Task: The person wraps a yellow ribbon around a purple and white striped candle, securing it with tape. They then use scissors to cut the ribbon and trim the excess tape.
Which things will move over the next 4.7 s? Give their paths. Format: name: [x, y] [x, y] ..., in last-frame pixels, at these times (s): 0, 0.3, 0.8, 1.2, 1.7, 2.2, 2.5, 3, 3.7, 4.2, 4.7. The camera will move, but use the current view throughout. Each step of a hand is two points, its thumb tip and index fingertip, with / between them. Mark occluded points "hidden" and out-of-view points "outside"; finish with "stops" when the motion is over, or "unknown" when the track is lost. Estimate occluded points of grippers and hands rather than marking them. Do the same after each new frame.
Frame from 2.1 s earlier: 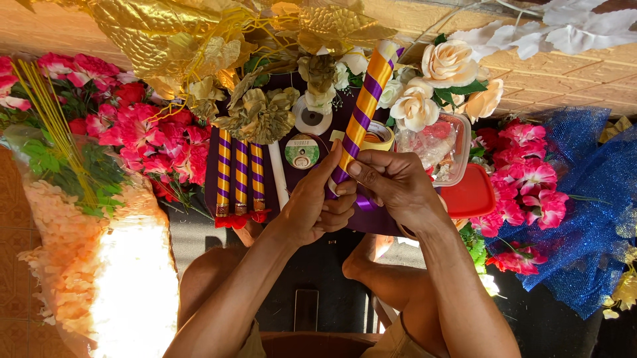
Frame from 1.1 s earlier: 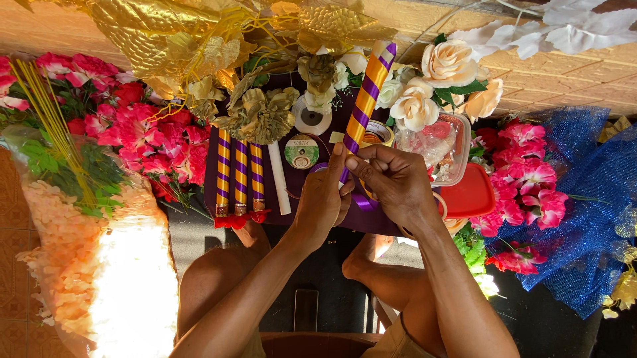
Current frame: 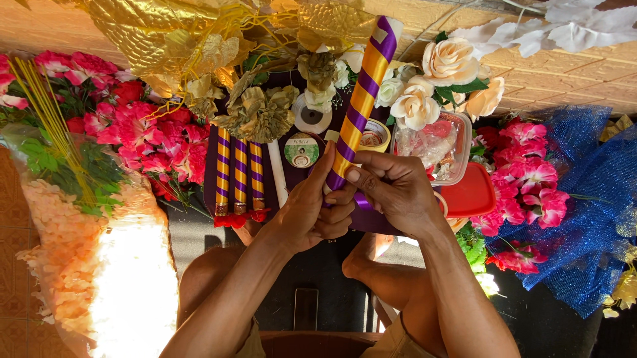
purple and yellow striped candle: [360, 105] [360, 114] [336, 128] [311, 137] [279, 134] [276, 136] [275, 136] [277, 140] [275, 138] stops
roll of pale yellow tape: [371, 136] [371, 136] [371, 136] [371, 136] [371, 136] [371, 136] [364, 136] [410, 163] [432, 144] stops
left hand: [324, 145]/[329, 200] [328, 144]/[350, 201] [349, 166]/[337, 157] [329, 162]/[323, 172] [303, 162]/[300, 171] [296, 163]/[294, 167] [294, 163]/[293, 167] stops
right hand: [352, 173]/[344, 167] [352, 171]/[342, 167] [343, 180]/[338, 181] [335, 182]/[334, 167] [354, 182]/[386, 159] [343, 169]/[386, 152] [370, 164]/[374, 139] [415, 182]/[417, 176] [351, 176]/[386, 148] [344, 181]/[371, 146] [355, 180]/[367, 141]

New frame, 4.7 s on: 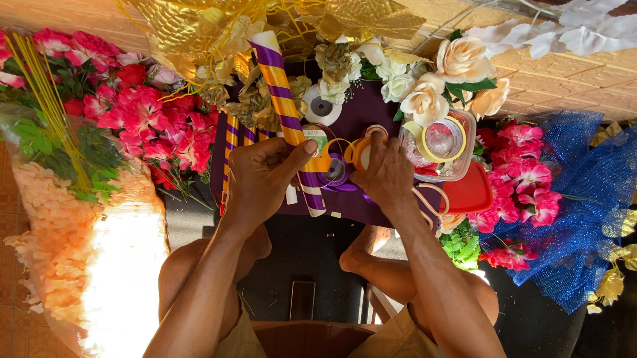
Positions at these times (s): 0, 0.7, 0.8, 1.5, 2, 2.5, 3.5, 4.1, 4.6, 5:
purple and yellow striped candle: [291, 122] [306, 132] [309, 133] [312, 134] [317, 137] [322, 138] [327, 128] [328, 127] [329, 129] [336, 124]
yellow ribbon spool: [369, 155] [380, 134] stops
left hand: [309, 148]/[305, 155] [319, 160]/[318, 160] [323, 160]/[323, 160] [327, 159]/[332, 157] [330, 160]/[338, 159] [332, 156]/[351, 155] [338, 154]/[343, 155] [337, 156]/[346, 156] [334, 157]/[346, 159] [337, 151]/[353, 149]
right hand: [361, 173]/[375, 134] [347, 168]/[329, 162] [341, 172]/[331, 179] [337, 178]/[343, 186] [340, 182]/[337, 182] [341, 185]/[325, 178] [348, 173]/[348, 180] [350, 176]/[349, 183] [352, 180]/[338, 184] [349, 176]/[337, 181]

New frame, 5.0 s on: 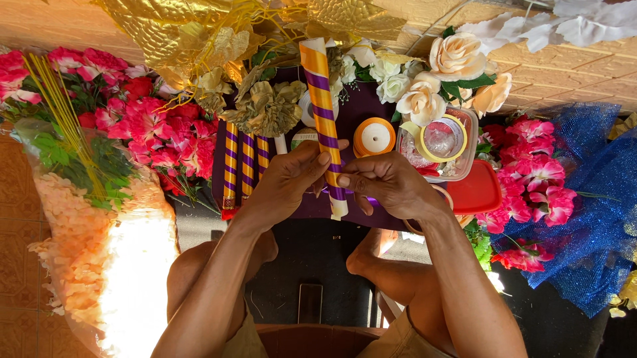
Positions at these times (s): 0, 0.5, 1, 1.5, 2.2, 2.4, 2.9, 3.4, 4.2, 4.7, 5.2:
purple and yellow striped candle: [325, 129] [316, 131] [315, 132] [314, 135] [326, 121] [323, 123] [317, 125] [316, 127] [315, 126] [322, 127] [312, 129]
left hand: [326, 157]/[344, 154] [331, 162]/[332, 163] [331, 164]/[340, 160] [330, 167]/[341, 165] [337, 165]/[343, 155] [341, 170]/[341, 162] [336, 172]/[343, 164] [333, 171]/[343, 165] [331, 173]/[345, 169] [339, 171]/[343, 159] [341, 176]/[340, 165]
right hand: [342, 181]/[331, 186] [334, 182]/[335, 190] [342, 186]/[348, 197] [344, 189]/[344, 195] [345, 183]/[335, 188] [340, 181]/[333, 187] [344, 187]/[350, 196] [352, 185]/[359, 197] [351, 189]/[353, 206] [349, 184]/[338, 188] [340, 191]/[341, 197]

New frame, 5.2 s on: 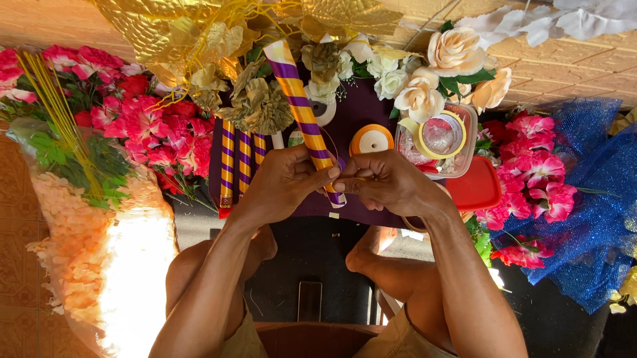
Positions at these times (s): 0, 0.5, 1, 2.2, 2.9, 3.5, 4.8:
purple and yellow striped candle: [308, 124] [303, 123] [302, 124] [295, 116] [289, 119] [291, 115] [280, 115]
right hand: [337, 187]/[338, 194] [344, 188]/[345, 193] [346, 192]/[334, 197] [343, 182]/[345, 190] [342, 188]/[339, 190] [336, 187]/[327, 183] [343, 177]/[345, 182]

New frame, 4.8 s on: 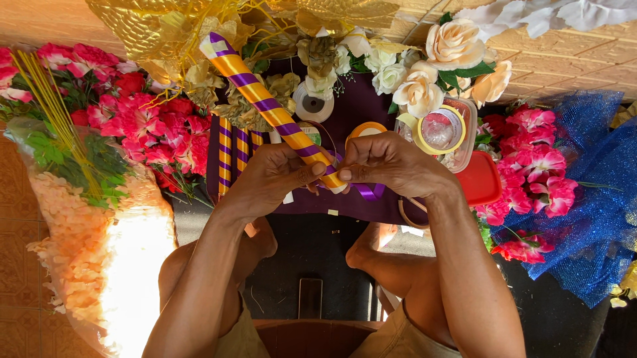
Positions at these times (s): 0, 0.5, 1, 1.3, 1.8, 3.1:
purple and yellow striped candle: [276, 113] [275, 118] [280, 120] [281, 120] [281, 125] [249, 122]
scissors with pale pink handles: [413, 205] [413, 205] [413, 205] [413, 205] [411, 197] [358, 260]
left hand: [323, 168]/[331, 161] [330, 179]/[333, 166] [333, 184]/[335, 169] [334, 186]/[335, 171] [326, 197]/[321, 183] [306, 191]/[308, 181]
right hand: [340, 176]/[342, 181] [337, 177]/[341, 181] [339, 178]/[342, 181] [338, 182]/[342, 181] [413, 217]/[423, 189] [361, 276]/[342, 272]

